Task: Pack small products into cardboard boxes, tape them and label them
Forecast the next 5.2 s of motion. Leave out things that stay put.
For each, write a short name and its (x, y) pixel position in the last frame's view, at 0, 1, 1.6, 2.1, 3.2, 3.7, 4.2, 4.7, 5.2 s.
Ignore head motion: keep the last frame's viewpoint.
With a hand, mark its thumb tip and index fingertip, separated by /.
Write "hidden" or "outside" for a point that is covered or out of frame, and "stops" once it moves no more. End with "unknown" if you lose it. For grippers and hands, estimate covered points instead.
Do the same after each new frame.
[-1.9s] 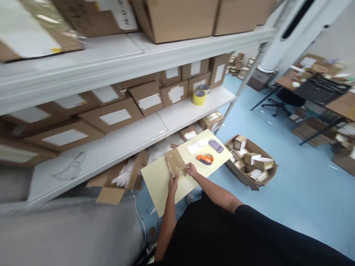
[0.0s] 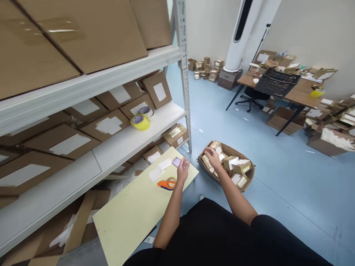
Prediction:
orange and blue tape dispenser: (167, 184) (167, 187) (175, 184) (160, 184) (135, 198) (144, 182) (147, 171) (143, 160) (135, 144)
left hand: (189, 161)/(186, 156) (127, 210)/(128, 204) (146, 213)/(148, 209) (120, 211)/(124, 205) (89, 241)/(100, 234) (98, 209)/(111, 200) (120, 191)/(111, 181) (115, 187)/(99, 184) (107, 201)/(93, 200)
right hand: (205, 151)/(204, 148) (154, 188)/(154, 183) (169, 194)/(170, 189) (156, 195)/(155, 190) unknown

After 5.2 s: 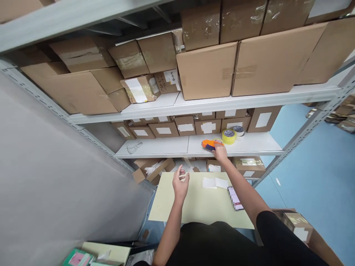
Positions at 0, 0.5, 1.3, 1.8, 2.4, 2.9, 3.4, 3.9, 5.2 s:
green product box: hidden outside outside outside outside outside outside (78, 248) (178, 188)
left hand: (187, 172)/(182, 164) (181, 176)/(178, 169) (129, 227)/(126, 221) outside outside outside unknown
right hand: (214, 150)/(212, 145) (210, 151)/(210, 145) (149, 209)/(146, 205) outside outside outside outside (87, 258)/(88, 245) (180, 190)/(182, 190)

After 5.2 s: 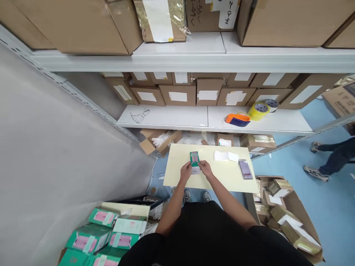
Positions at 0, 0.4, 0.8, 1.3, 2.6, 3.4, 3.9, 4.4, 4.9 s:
pink tumbler: hidden hidden hidden hidden hidden hidden (192, 162) (190, 162) (190, 155)
right hand: (197, 163)/(197, 162) (195, 163)/(196, 161) (195, 160)/(195, 159) (190, 157)/(192, 157) (190, 168)/(194, 156) (193, 168)/(194, 158) (197, 164)/(197, 159) (190, 167)/(193, 163) (192, 149)/(200, 145)

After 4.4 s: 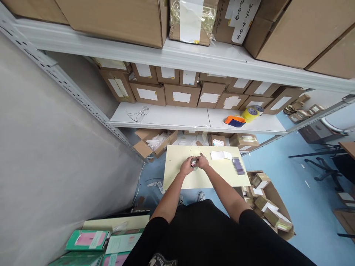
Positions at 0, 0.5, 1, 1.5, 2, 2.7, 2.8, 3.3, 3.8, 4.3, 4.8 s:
pink tumbler: (194, 162) (201, 152) (209, 152) (219, 153) (229, 150) (225, 149) (224, 150) (217, 154) (200, 157) (198, 157) (197, 161)
left hand: (194, 168)/(195, 158) (195, 168)/(194, 158) (202, 160)/(196, 147) (220, 150)/(211, 139) (234, 150)/(220, 133) (231, 147)/(215, 130) (230, 147)/(214, 130) (220, 149)/(212, 135) (199, 155)/(194, 144) (199, 160)/(195, 150) (196, 166)/(194, 159)
right hand: (194, 167)/(196, 163) (202, 146)/(209, 143) (206, 142)/(215, 140) (225, 166)/(218, 144) (229, 168)/(230, 142) (225, 166)/(232, 141) (225, 166)/(229, 141) (215, 166)/(218, 144) (200, 165)/(201, 160) (201, 162)/(202, 167) (201, 163)/(201, 166)

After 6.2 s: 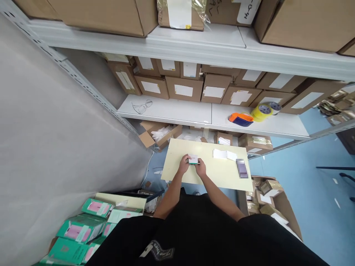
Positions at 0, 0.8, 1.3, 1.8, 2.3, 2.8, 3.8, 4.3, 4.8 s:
green product box: (193, 160) (192, 159) (192, 158) (193, 158) (193, 157) (193, 157) (170, 143) stops
left hand: (191, 162)/(191, 158) (194, 165)/(193, 160) (189, 161)/(192, 158) (189, 161)/(192, 159) (189, 160)/(192, 158) (189, 161)/(192, 160) (167, 147)/(169, 145) (199, 149)/(201, 150) (232, 149)/(228, 146)
right hand: (195, 163)/(194, 160) (195, 161)/(196, 161) (195, 159)/(197, 159) (195, 159)/(197, 160) (194, 157)/(196, 159) (194, 158)/(195, 159) (173, 148)/(175, 147) (202, 147)/(200, 150) (237, 151)/(233, 149)

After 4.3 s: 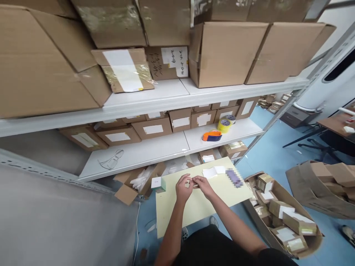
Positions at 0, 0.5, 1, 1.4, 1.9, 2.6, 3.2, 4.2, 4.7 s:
orange and blue tape dispenser: (212, 136) (212, 136) (212, 136) (212, 136) (212, 136) (212, 136) (213, 136) (226, 187) (234, 189)
left hand: (191, 181)/(193, 180) (219, 168)/(214, 167) (232, 170)/(230, 171) (235, 169)/(232, 171) (234, 164)/(234, 162) (225, 162)/(227, 163) (210, 170)/(208, 173) (208, 185)/(206, 183) (205, 212)/(204, 213)
right hand: (193, 178)/(192, 181) (223, 169)/(219, 168) (236, 170)/(233, 172) (235, 171)/(235, 173) (234, 163)/(234, 163) (231, 158)/(225, 161) (217, 139)/(214, 136) (231, 191)/(226, 187) (219, 194)/(216, 191)

